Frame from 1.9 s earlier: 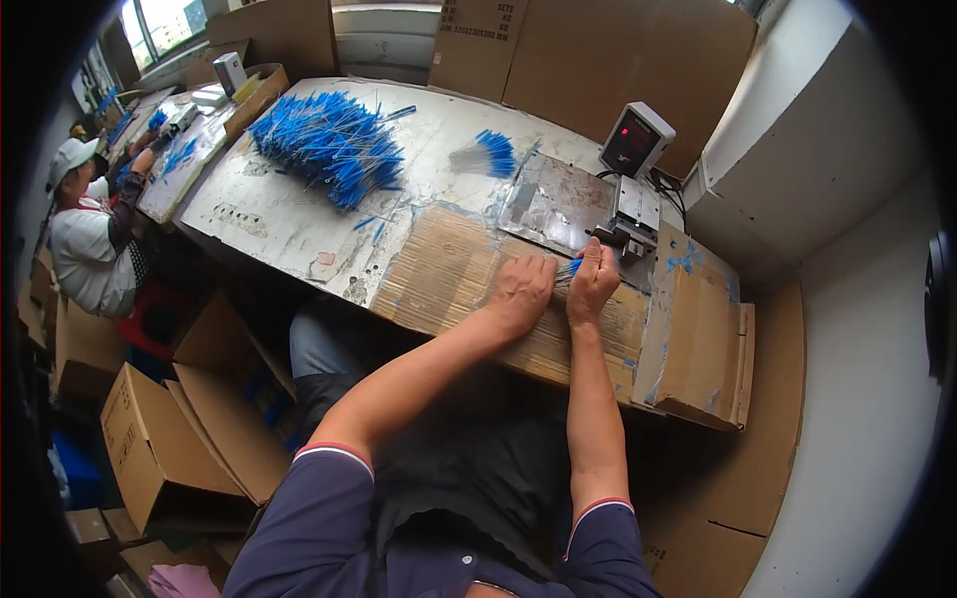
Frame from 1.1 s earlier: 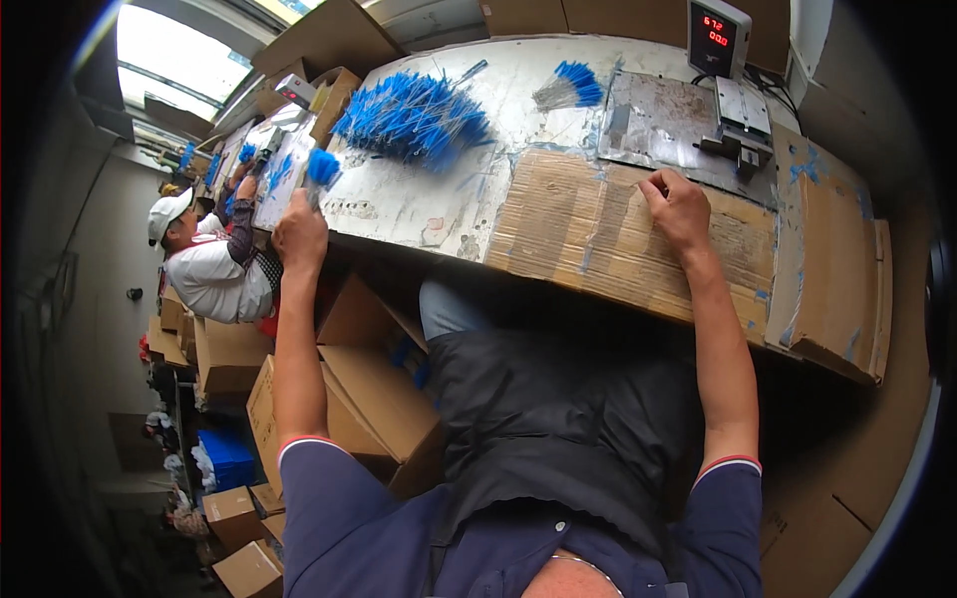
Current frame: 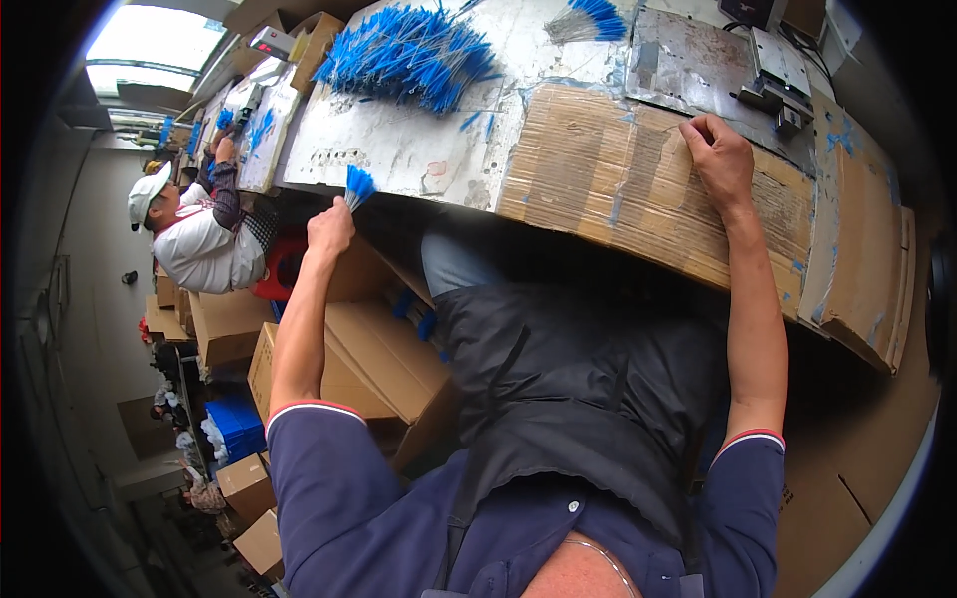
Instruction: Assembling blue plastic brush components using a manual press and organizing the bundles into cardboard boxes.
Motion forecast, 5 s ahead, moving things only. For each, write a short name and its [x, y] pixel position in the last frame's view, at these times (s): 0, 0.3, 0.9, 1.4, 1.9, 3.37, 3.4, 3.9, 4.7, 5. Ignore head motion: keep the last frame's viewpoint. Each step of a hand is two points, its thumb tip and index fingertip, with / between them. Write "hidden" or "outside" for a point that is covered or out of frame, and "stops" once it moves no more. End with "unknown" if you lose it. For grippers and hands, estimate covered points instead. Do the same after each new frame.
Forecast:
bundle of blue-tipped wire brushes: [354, 194] [360, 200] [515, 215] [542, 219] [265, 156] [326, 191] [289, 183] [390, 204] [584, 289] [581, 307]
left hand: [312, 192]/[304, 198] [347, 206]/[337, 212] [519, 241]/[531, 267] [556, 256]/[531, 233] [278, 167]/[270, 174] [293, 198]/[292, 207] [279, 200]/[280, 210] [415, 211]/[426, 224] [524, 298]/[542, 286] [556, 290]/[561, 262]
right hand: [684, 129]/[689, 130] [685, 120]/[691, 123] [513, 205]/[495, 163] [523, 199]/[531, 174] [632, 142]/[646, 109] [626, 140]/[630, 140] [625, 140]/[628, 139] [616, 155]/[617, 155] [562, 297]/[561, 291] [558, 322]/[558, 310]

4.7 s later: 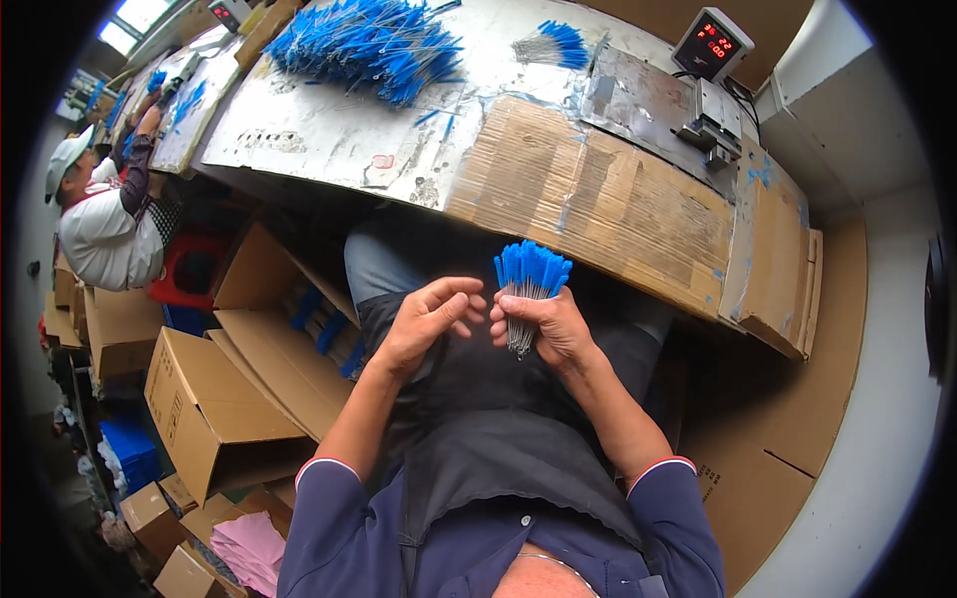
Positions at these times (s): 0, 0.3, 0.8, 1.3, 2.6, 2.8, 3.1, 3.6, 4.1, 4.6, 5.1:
bundle of blue-tipped wire brushes: [528, 290] [524, 308] [533, 310] [534, 314] [518, 319] [516, 321] [518, 316] [516, 315] [518, 319] [518, 318] [511, 328]
left hand: [467, 299]/[480, 288] [499, 292]/[501, 265] [501, 292]/[501, 274] [503, 298]/[493, 272] [509, 301]/[505, 292] [511, 313]/[506, 300] [504, 297]/[500, 288] [502, 300]/[496, 290] [504, 302]/[501, 286] [495, 293]/[503, 277] [511, 313]/[510, 304]
right hand: [507, 297]/[503, 293] [503, 323]/[499, 312] [514, 318]/[508, 307] [520, 321]/[512, 312] [516, 330]/[502, 303] [511, 330]/[499, 309] [520, 318]/[510, 299] [520, 315]/[511, 293] [519, 317]/[513, 303] [519, 322]/[516, 298] [508, 335]/[504, 319]

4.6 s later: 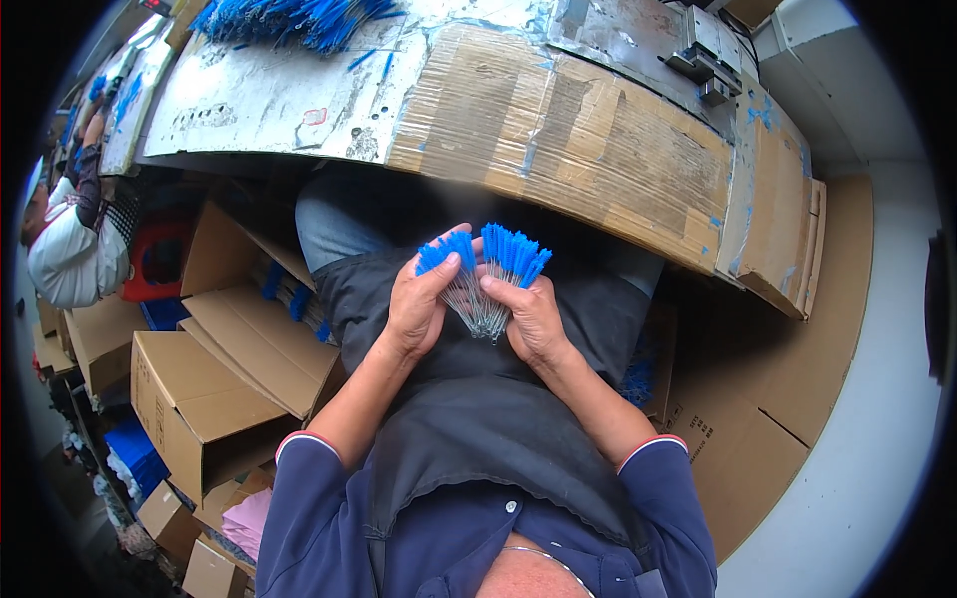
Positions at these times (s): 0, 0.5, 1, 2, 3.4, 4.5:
bundle of blue-tipped wire brushes: [484, 277] [478, 288] [479, 284] [480, 287] [474, 295] [484, 315]
left hand: [454, 252]/[465, 230] [476, 272]/[475, 260] [468, 265]/[469, 257] [482, 281]/[482, 262] [480, 290]/[480, 274] [487, 322]/[490, 253]
right hand: [486, 281]/[481, 252] [474, 297]/[469, 278] [488, 291]/[476, 268] [487, 300]/[473, 267] [495, 305]/[474, 297] [468, 349]/[458, 328]

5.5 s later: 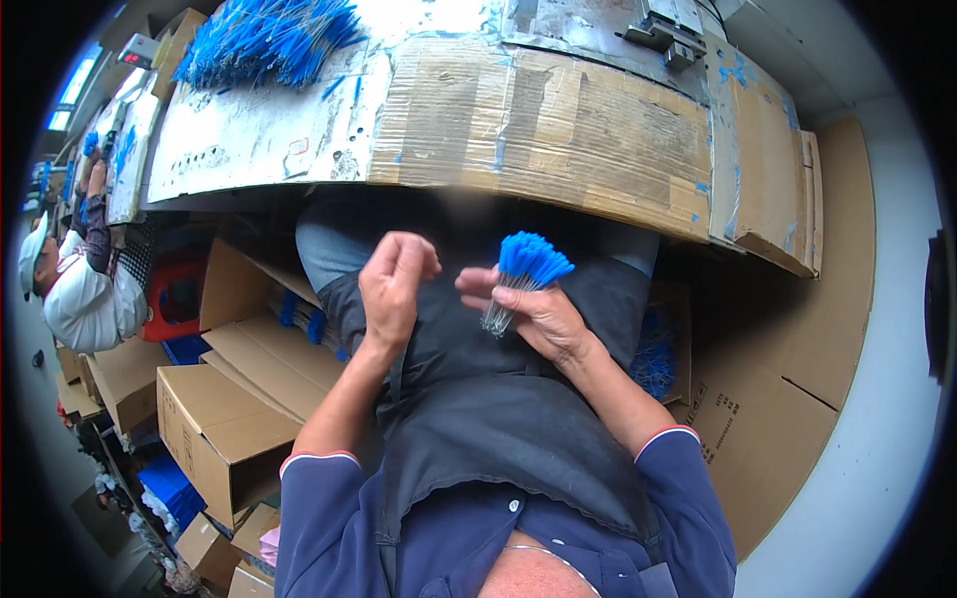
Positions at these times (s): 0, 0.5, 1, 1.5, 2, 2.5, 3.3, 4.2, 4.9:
bundle of blue-tipped wire brushes: [522, 278] [537, 255] [479, 271] [422, 328] [364, 297] [367, 264] [345, 256] [334, 298] hidden
left hand: [413, 243]/[431, 246] [519, 296]/[515, 270] [482, 309]/[476, 309] [418, 347]/[423, 344] [294, 310]/[315, 288] [395, 304]/[351, 263] [367, 286]/[345, 256] [344, 298]/[345, 299] [342, 262]/[345, 274]
right hand: [498, 288]/[491, 271] [508, 270]/[505, 248] [495, 255]/[501, 198] [420, 352]/[390, 295] [354, 314]/[363, 310] [354, 255]/[345, 267] [324, 261]/[324, 257] [272, 171]/[231, 170] [279, 162]/[229, 170]

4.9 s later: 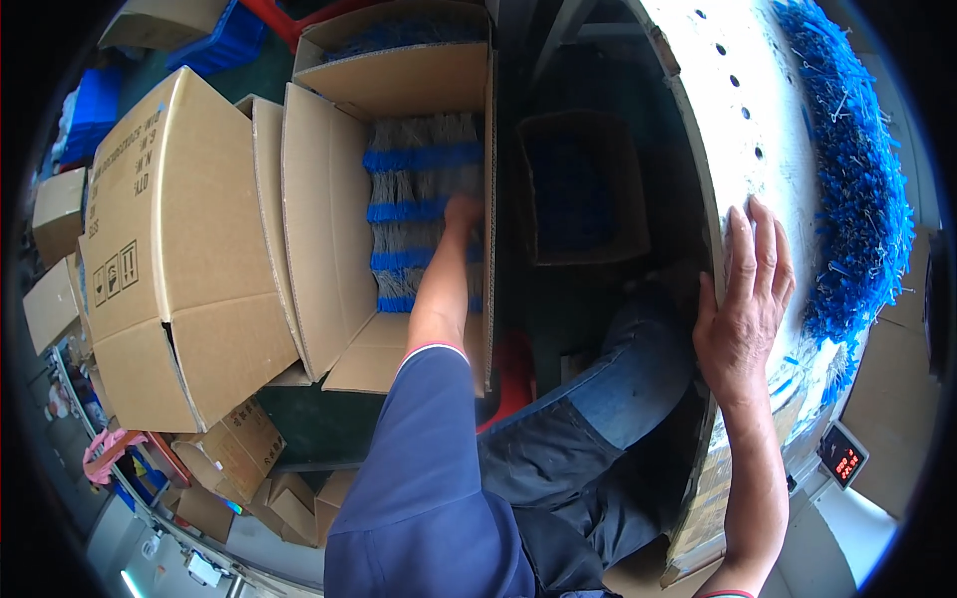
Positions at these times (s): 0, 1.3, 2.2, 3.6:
smaller bundle of blue-tipped wire brushes: [839, 385] [839, 385] [839, 385] [841, 346]
left hand: [486, 198]/[468, 199] [483, 237]/[478, 234] [431, 243]/[436, 235] [835, 323]/[841, 318]
right hand: [726, 282]/[738, 212] [732, 276]/[742, 209] [709, 282]/[747, 263] [750, 488]/[750, 487]

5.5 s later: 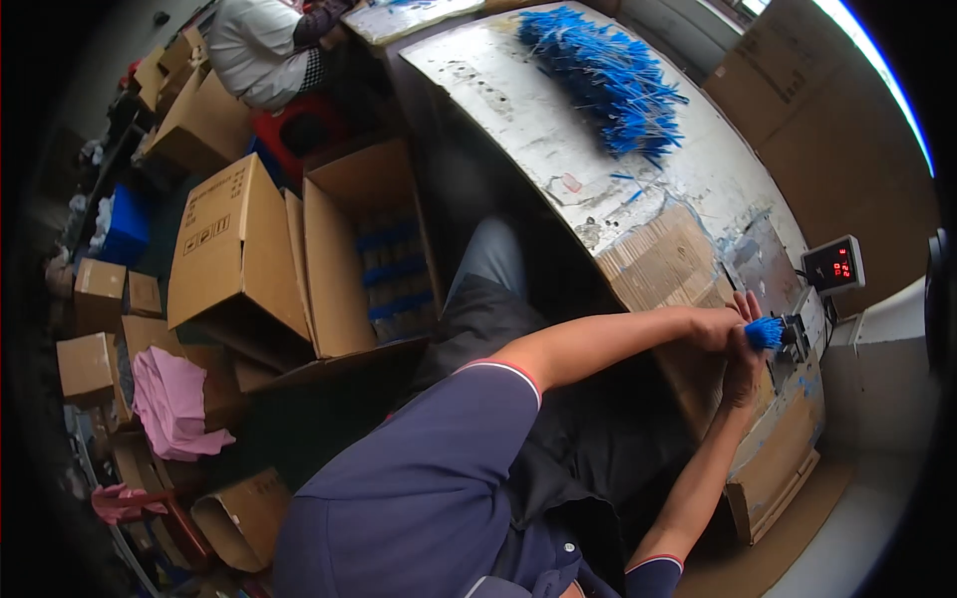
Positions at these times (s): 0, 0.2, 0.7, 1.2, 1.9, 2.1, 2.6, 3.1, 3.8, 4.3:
smaller bundle of blue-tipped wire brushes: [757, 335] [755, 325] [755, 329] [754, 336] [766, 374] [773, 375] [777, 369] [778, 368] [777, 375] [780, 366]
left hand: [727, 340]/[739, 336] [733, 348]/[743, 337] [747, 329]/[754, 311] [749, 329]/[750, 319] [765, 329]/[763, 326] [766, 280]/[764, 277] [768, 286]/[766, 282] [767, 314]/[768, 305] [758, 312]/[761, 311] [765, 297]/[766, 292]
right hand: [726, 318]/[732, 294] [742, 312]/[737, 300] [738, 328]/[739, 320] [742, 332]/[742, 320] [752, 358]/[756, 357] [761, 358]/[763, 362] [766, 352]/[767, 358] [771, 353]/[771, 357] [765, 360]/[768, 363] [766, 351]/[766, 357]

